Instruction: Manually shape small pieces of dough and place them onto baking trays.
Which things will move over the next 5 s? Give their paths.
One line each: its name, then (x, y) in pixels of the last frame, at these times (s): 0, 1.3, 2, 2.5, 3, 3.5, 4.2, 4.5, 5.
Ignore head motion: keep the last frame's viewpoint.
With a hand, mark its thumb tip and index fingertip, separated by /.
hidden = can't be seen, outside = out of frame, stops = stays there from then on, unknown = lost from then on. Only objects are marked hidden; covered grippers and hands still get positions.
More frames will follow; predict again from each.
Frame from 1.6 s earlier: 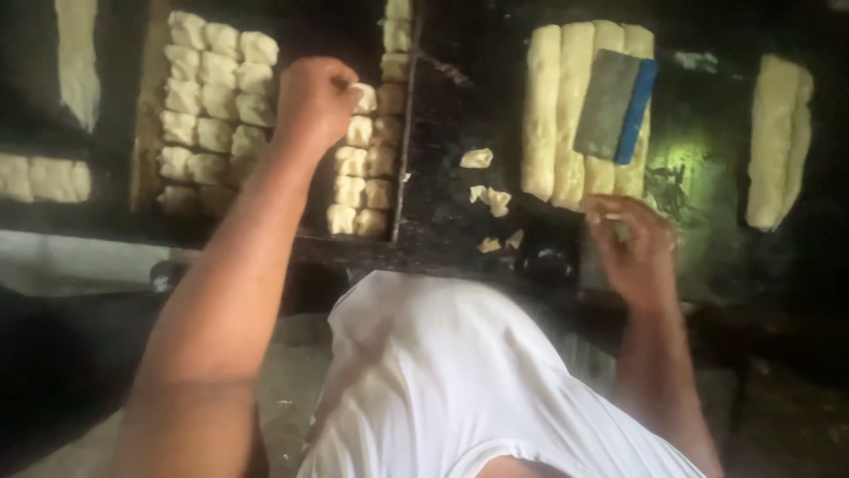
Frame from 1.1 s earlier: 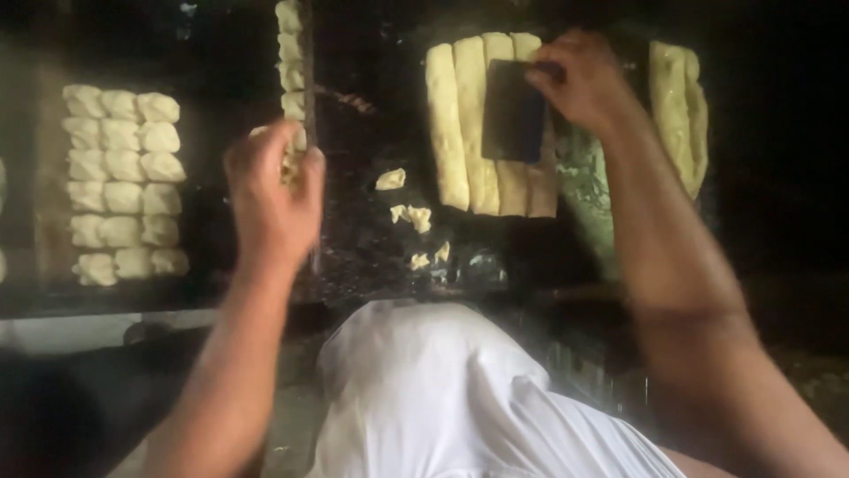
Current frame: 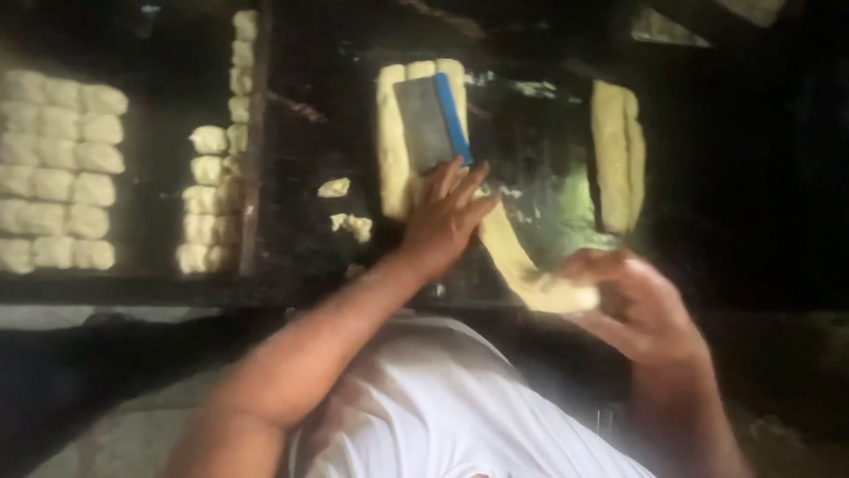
metal dough scraper with blue handle: (432, 122) (432, 122) (432, 122) (432, 122) (432, 122) (432, 122) (432, 122) (432, 122) (529, 129)
long dough strip: (520, 272) (633, 274) (630, 273) (625, 267) (630, 267) (613, 260) (583, 251) (573, 235) (569, 245)
left hand: (468, 212)/(494, 188) (589, 281)/(597, 264) (565, 277)/(574, 264) (554, 274)/(564, 260) (544, 275)/(550, 256) (503, 269)/(506, 251) (457, 242)/(466, 230) (451, 252)/(457, 236) (451, 268)/(439, 243)
right hand: (570, 299)/(604, 243) (695, 284)/(698, 269) (645, 288)/(647, 267) (602, 291)/(604, 269) (564, 299)/(568, 272) (517, 299)/(523, 266) (451, 307)/(451, 272) (477, 253)/(488, 218) (529, 129)/(543, 109)

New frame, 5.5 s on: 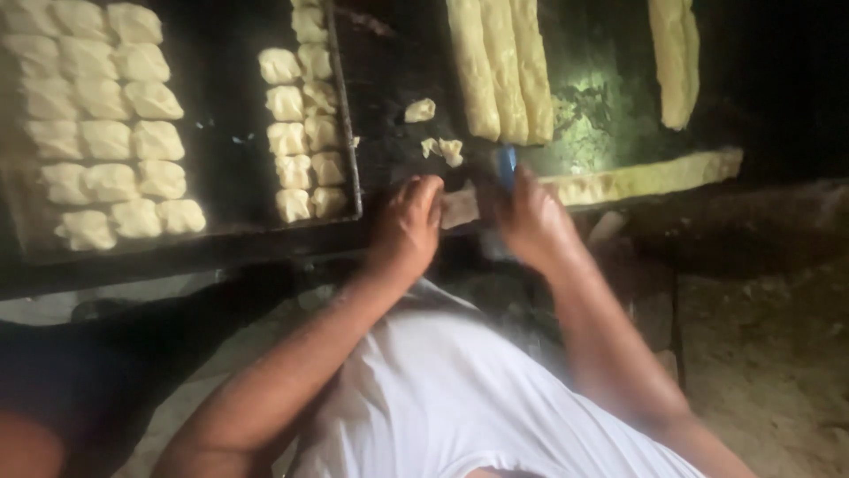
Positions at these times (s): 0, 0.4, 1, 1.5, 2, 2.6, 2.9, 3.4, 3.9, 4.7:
metal dough scraper with blue handle: (499, 193) (591, 198) (682, 190) (759, 193) (822, 117) (492, 67) stops
long dough strip: (588, 187) (581, 196) (681, 190) (681, 190) (681, 190) hidden hidden hidden hidden hidden
small dough piece: hidden (455, 213) (455, 213) (455, 213) (455, 213) (422, 236) (453, 236) (379, 210) (421, 202) (464, 214)
ragged dough scrap: (444, 150) (444, 150) (444, 150) (444, 150) (444, 150) (444, 150) (444, 150) (430, 186) hidden hidden
left hand: (430, 210)/(436, 186) (425, 213)/(423, 188) (441, 204)/(439, 183) (434, 211)/(430, 193) (399, 218)/(395, 196) (413, 237)/(405, 204) (428, 240)/(420, 200) (375, 222)/(372, 196) (436, 229)/(438, 212) (456, 210)/(456, 199)
right hand: (517, 208)/(528, 179) (583, 194)/(599, 172) (683, 186)/(697, 176) (762, 190)/(777, 180) (804, 115)/(841, 75) (473, 208)/(456, 160) (469, 235)/(453, 211) (449, 192)/(437, 174) (444, 208)/(447, 188) (482, 215)/(485, 207)

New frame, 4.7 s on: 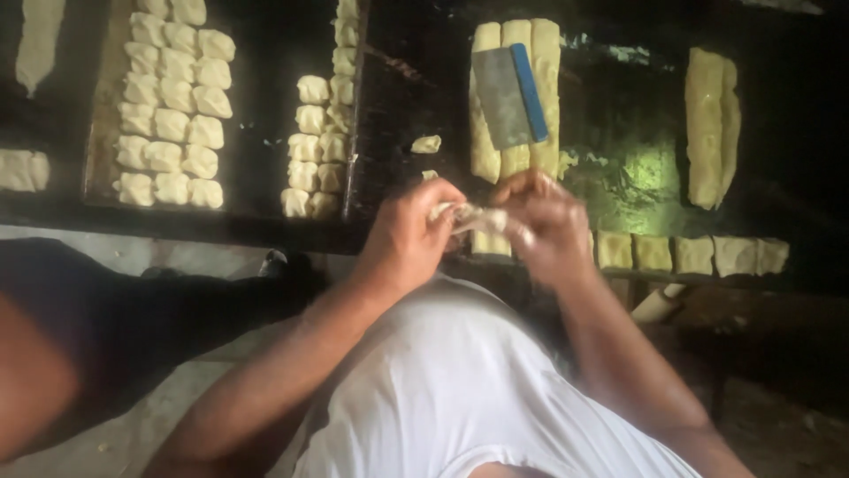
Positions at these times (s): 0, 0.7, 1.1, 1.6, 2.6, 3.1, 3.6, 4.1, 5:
small dough piece: (467, 218) (433, 221) (442, 213) (458, 209) (417, 199) (403, 190) (310, 73) (299, 68) (299, 68)
small dough piece: (491, 243) (491, 243) (491, 243) (491, 243) (491, 243) (491, 243) (491, 243) (491, 243) (445, 261)
left hand: (458, 208)/(460, 199) (428, 226)/(415, 236) (437, 226)/(419, 184) (458, 211)/(467, 204) (309, 227)/(290, 185) (251, 251)/(237, 228) (237, 256)/(218, 235) (235, 254)/(221, 232) (441, 269)/(436, 231)
right hand: (484, 220)/(487, 213) (533, 218)/(535, 199) (467, 211)/(463, 192) (463, 248)/(476, 222) (430, 187)/(424, 179) (402, 189)/(401, 170) (318, 77)/(316, 55) (327, 50)/(321, 31) (475, 258)/(467, 244)

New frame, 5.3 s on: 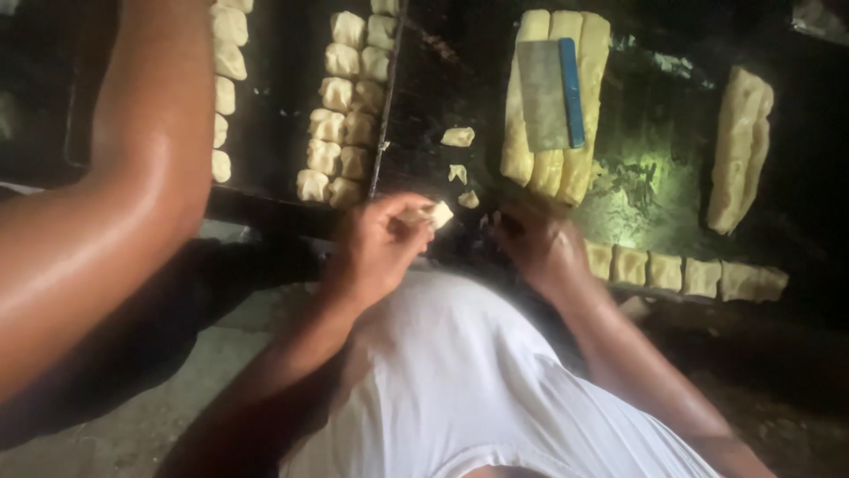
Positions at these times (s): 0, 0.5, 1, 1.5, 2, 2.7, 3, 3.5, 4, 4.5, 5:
small dough piece: (435, 215) (403, 198) (411, 184) (480, 174) (489, 193) (482, 186) (475, 193) (502, 194) (472, 188) (446, 189) (439, 177)
left hand: (432, 226)/(434, 208) (403, 210)/(405, 190) (407, 184)/(409, 174) (482, 173)/(477, 158) (476, 196)/(483, 174) (482, 188)/(499, 173) (482, 190)/(487, 172) (501, 216)/(496, 175) (475, 188)/(486, 182) (429, 195)/(404, 125) (298, 210)/(288, 174)
right hand: (495, 224)/(500, 203) (467, 190)/(465, 167) (471, 153)/(479, 129) (488, 215)/(487, 207) (516, 211)/(516, 195) (484, 223)/(501, 193) (499, 220)/(498, 205) (516, 185)/(516, 177) (489, 222)/(495, 206) (456, 185)/(454, 176) (442, 175)/(438, 153)

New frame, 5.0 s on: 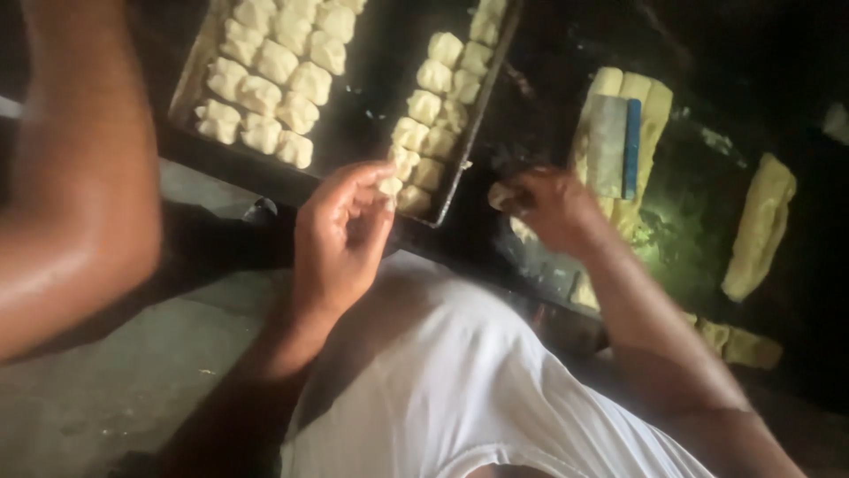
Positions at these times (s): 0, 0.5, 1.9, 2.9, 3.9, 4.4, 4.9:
metal dough scraper with blue handle: (614, 147) (614, 147) (614, 147) (737, 172) (679, 246) (632, 249) (660, 156)
small dough piece: (503, 197) outside hidden (495, 14) stops
small dough piece: (586, 291) (586, 291) (566, 286) (457, 198) (504, 205) (515, 212) (494, 206)
left hand: (390, 203)/(391, 167) (328, 192)/(324, 163) (474, 231)/(484, 206) (464, 211)/(471, 183) (507, 216)/(516, 187) (587, 262)/(606, 256) (512, 219)/(491, 156)
right hand: (507, 196)/(505, 174) (437, 11)/outside (575, 291)/(580, 282) (734, 171)/(745, 163) (655, 253)/(672, 239) (618, 247)/(614, 225) (540, 215)/(547, 197)

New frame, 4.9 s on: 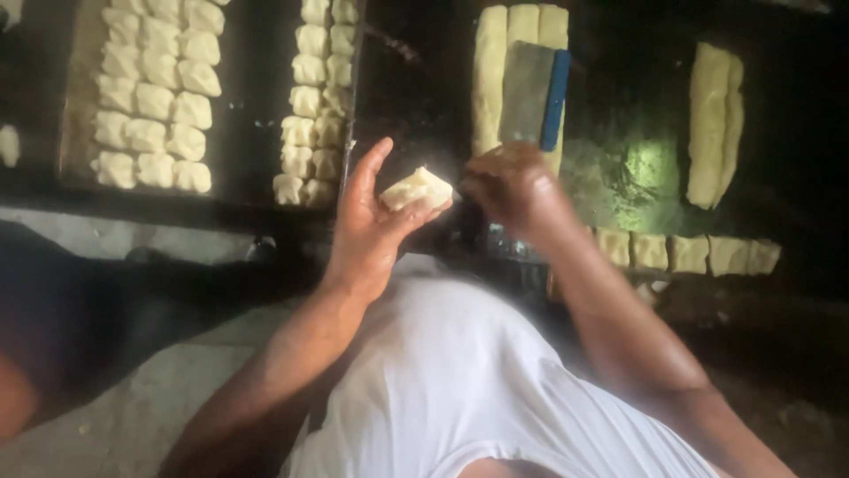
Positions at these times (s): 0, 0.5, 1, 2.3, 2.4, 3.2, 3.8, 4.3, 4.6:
small dough piece: (417, 191) (399, 183) (407, 191) (473, 197) (477, 202) (454, 198) (430, 211) (395, 210) (294, 43)
left hand: (423, 203)/(394, 145) (410, 193)/(411, 168) (407, 196)/(403, 175) (468, 220)/(453, 219) (469, 225)/(455, 198) (452, 205)/(459, 190) (408, 208)/(379, 131) (288, 243)/(268, 200) (240, 251)/(219, 217)
right hand: (479, 183)/(481, 162) (458, 223)/(453, 217) (458, 244)/(447, 237) (484, 206)/(479, 180) (490, 207)/(486, 194) (467, 224)/(468, 224) (450, 211)/(448, 197) (439, 196)/(437, 190) (337, 14)/(347, 2)

